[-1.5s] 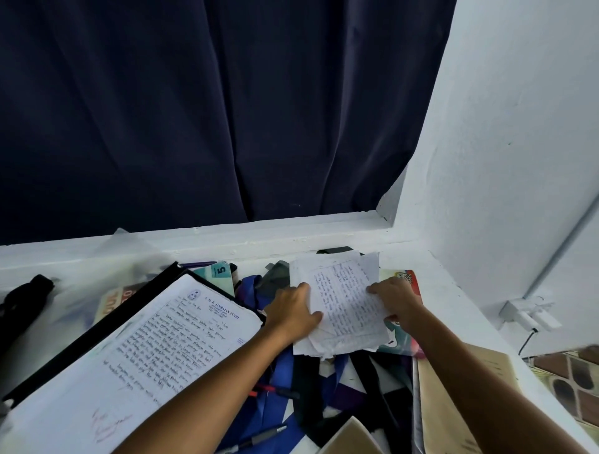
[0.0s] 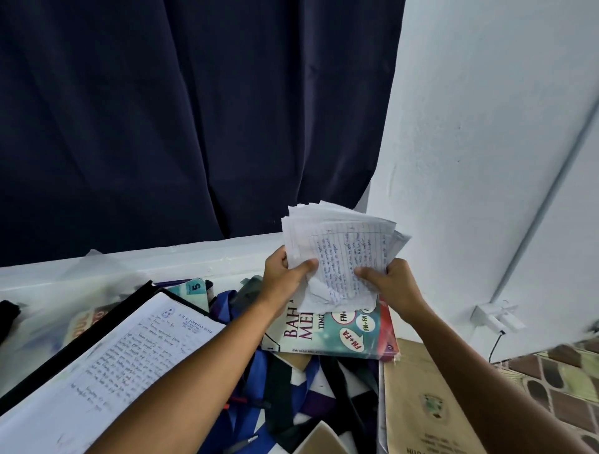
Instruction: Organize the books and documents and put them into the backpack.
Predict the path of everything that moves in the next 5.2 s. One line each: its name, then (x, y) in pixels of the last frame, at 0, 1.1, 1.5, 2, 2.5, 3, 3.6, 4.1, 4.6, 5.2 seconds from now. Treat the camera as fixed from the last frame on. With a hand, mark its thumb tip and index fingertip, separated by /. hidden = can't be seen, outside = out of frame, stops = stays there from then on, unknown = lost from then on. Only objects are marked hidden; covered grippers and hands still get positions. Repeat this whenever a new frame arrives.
stack of handwritten notes: (339, 257) (333, 275) (328, 277) (330, 290) (331, 279) (335, 259) (336, 265) (263, 297) (132, 380) (112, 407)
left hand: (314, 263)/(310, 251) (321, 257)/(309, 245) (322, 265)/(313, 248) (315, 264)/(312, 249) (319, 263)/(311, 249) (316, 283)/(311, 267) (314, 288)/(309, 275) (228, 326)/(226, 309) (88, 404)/(88, 379) (78, 411)/(81, 370)
right hand: (357, 268)/(359, 267) (348, 258)/(345, 253) (333, 239)/(352, 196) (292, 254)/(298, 215) (357, 270)/(389, 225) (345, 269)/(345, 259) (348, 273)/(343, 270) (276, 301)/(273, 289) (152, 381)/(156, 372) (162, 398)/(164, 414)

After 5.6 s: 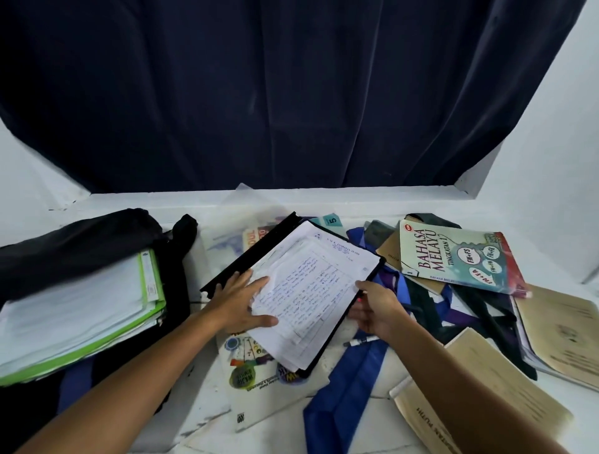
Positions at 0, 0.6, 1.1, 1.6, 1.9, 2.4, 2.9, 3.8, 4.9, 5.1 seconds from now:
stack of handwritten notes: (305, 292) (304, 286) (363, 269) (427, 313) (426, 317) (428, 316) (428, 315) (439, 318) (395, 277) (394, 283)
black file folder with clear cover: (295, 296) (295, 290) (358, 276) (429, 313) (434, 316) (457, 327) stops
left hand: (279, 322)/(267, 274) (281, 318)/(267, 273) (318, 295)/(304, 256) (409, 335)/(393, 286) (411, 334)/(394, 289) (415, 302)/(394, 282) (416, 299)/(394, 279) (411, 295)/(403, 294) (346, 321)/(314, 283) (339, 322)/(312, 283)
right hand: (356, 287)/(355, 296) (313, 298)/(319, 278) (388, 286)/(382, 269) (452, 320)/(444, 300) (462, 312)/(480, 289) (471, 306)/(470, 307) (449, 302)/(455, 304) (449, 307)/(445, 295) (406, 284)/(397, 264) (404, 287)/(396, 270)

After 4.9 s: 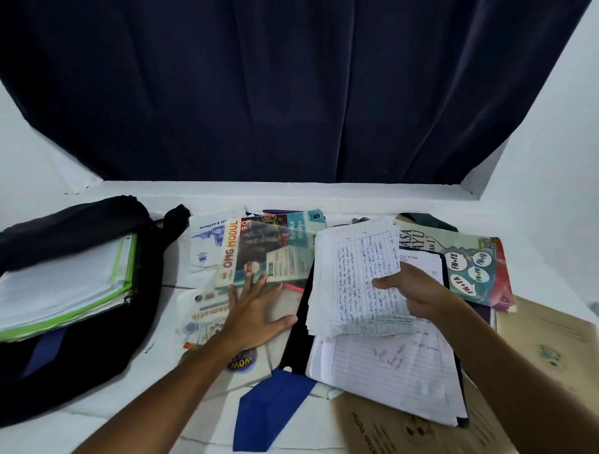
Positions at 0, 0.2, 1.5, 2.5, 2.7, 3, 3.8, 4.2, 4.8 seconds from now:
stack of handwritten notes: (359, 278) (357, 284) (356, 302) (363, 301) (362, 300) (363, 300) (349, 295) (323, 274) (297, 269)
black file folder with clear cover: (374, 344) (374, 344) (374, 344) (368, 363) (366, 362) (366, 360) (360, 349) (361, 328) (349, 319)
left hand: (296, 317)/(282, 278) (293, 318)/(280, 278) (279, 327)/(268, 280) (291, 307)/(283, 274) (292, 304)/(283, 273) (294, 303)/(287, 283) (280, 285)/(282, 285) (282, 276)/(287, 276) (284, 274)/(289, 274)
right hand: (368, 285)/(365, 265) (366, 289)/(361, 270) (366, 306)/(354, 291) (371, 305)/(362, 289) (369, 305)/(362, 290) (368, 304)/(362, 288) (360, 295)/(351, 281) (336, 271)/(325, 257) (303, 263)/(304, 258)

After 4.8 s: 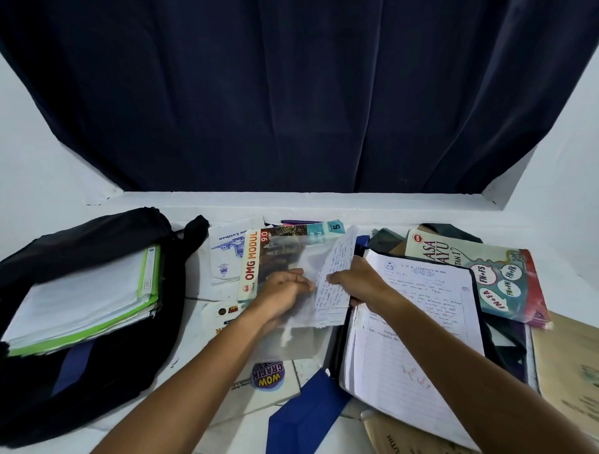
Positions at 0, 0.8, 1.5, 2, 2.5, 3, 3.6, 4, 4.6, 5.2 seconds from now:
stack of handwritten notes: (323, 283) (299, 276) (288, 278) (284, 280) (280, 287) (271, 290) (344, 273) (395, 293) (429, 332) (431, 320)
black file folder with clear cover: (398, 342) (391, 337) (386, 335) (385, 336) (385, 339) (384, 336) (398, 334) (404, 330) (414, 343) (413, 325)
left hand: (312, 288)/(317, 288) (310, 287)/(315, 288) (306, 288)/(311, 288) (305, 290)/(310, 292) (269, 285)/(271, 290) (239, 279)/(234, 288) (349, 228)/(348, 255) (329, 231)/(342, 253) (378, 297)/(358, 302) (382, 307)/(379, 286)
right hand: (330, 276)/(330, 271) (323, 288)/(311, 283) (332, 240)/(309, 284) (333, 245)/(308, 288) (345, 253)/(334, 286) (323, 263)/(310, 289) (354, 201)/(327, 243) (416, 261)/(403, 269) (452, 319)/(478, 332) (459, 311)/(483, 309)

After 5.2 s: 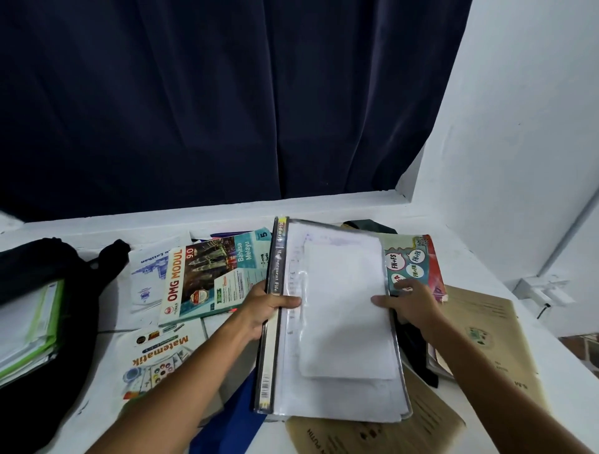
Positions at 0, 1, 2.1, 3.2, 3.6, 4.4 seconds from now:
stack of handwritten notes: (345, 311) (334, 294) (261, 238) outside outside outside
black file folder with clear cover: (332, 318) (324, 268) (279, 216) (41, 358) outside outside
black backpack: (49, 342) (49, 342) (49, 342) (49, 342) outside outside
left hand: (300, 306)/(297, 287) (286, 274)/(280, 250) (217, 247)/(212, 234) outside outside outside
right hand: (369, 298)/(391, 293) (370, 278)/(353, 253) (410, 181)/(347, 189) (103, 378)/(119, 341) outside/(31, 368) outside/(6, 381)

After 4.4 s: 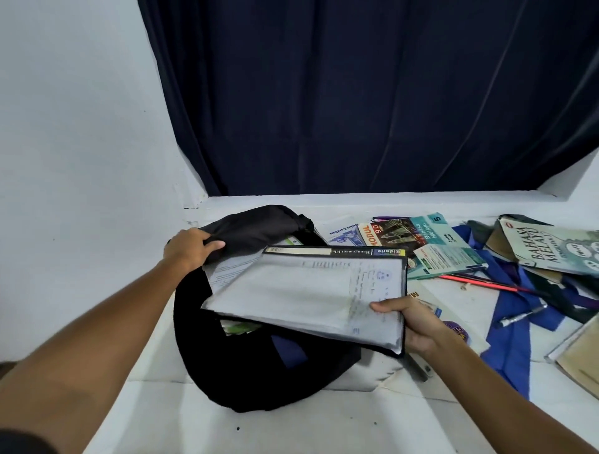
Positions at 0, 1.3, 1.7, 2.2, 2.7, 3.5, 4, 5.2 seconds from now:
stack of handwritten notes: (285, 295) (249, 263) (254, 276) (273, 279) (273, 279) (273, 279) (273, 279) hidden
black file folder with clear cover: (314, 295) (261, 259) (264, 271) (278, 275) (278, 275) (278, 275) (278, 275) hidden
OMG Modul workbook: (421, 245) (421, 245) (421, 245) (421, 245) (430, 244) (436, 232) (421, 216) (291, 269)
black backpack: (262, 323) (268, 310) (260, 313) (270, 298) stops
left hand: (223, 241)/(211, 251) (225, 226)/(204, 236) (234, 257)/(219, 247) (295, 251)/(289, 239) (393, 246)/(380, 247) (389, 228)/(392, 240) (340, 213)/(361, 229) (241, 292)/(248, 286)
right hand: (367, 313)/(355, 295) (254, 275)/(262, 270) (256, 285)/(253, 285) (353, 273)/(343, 273) (455, 276)/(443, 277) (432, 244)/(430, 253) (433, 234)/(434, 221) (329, 238)/(322, 256)

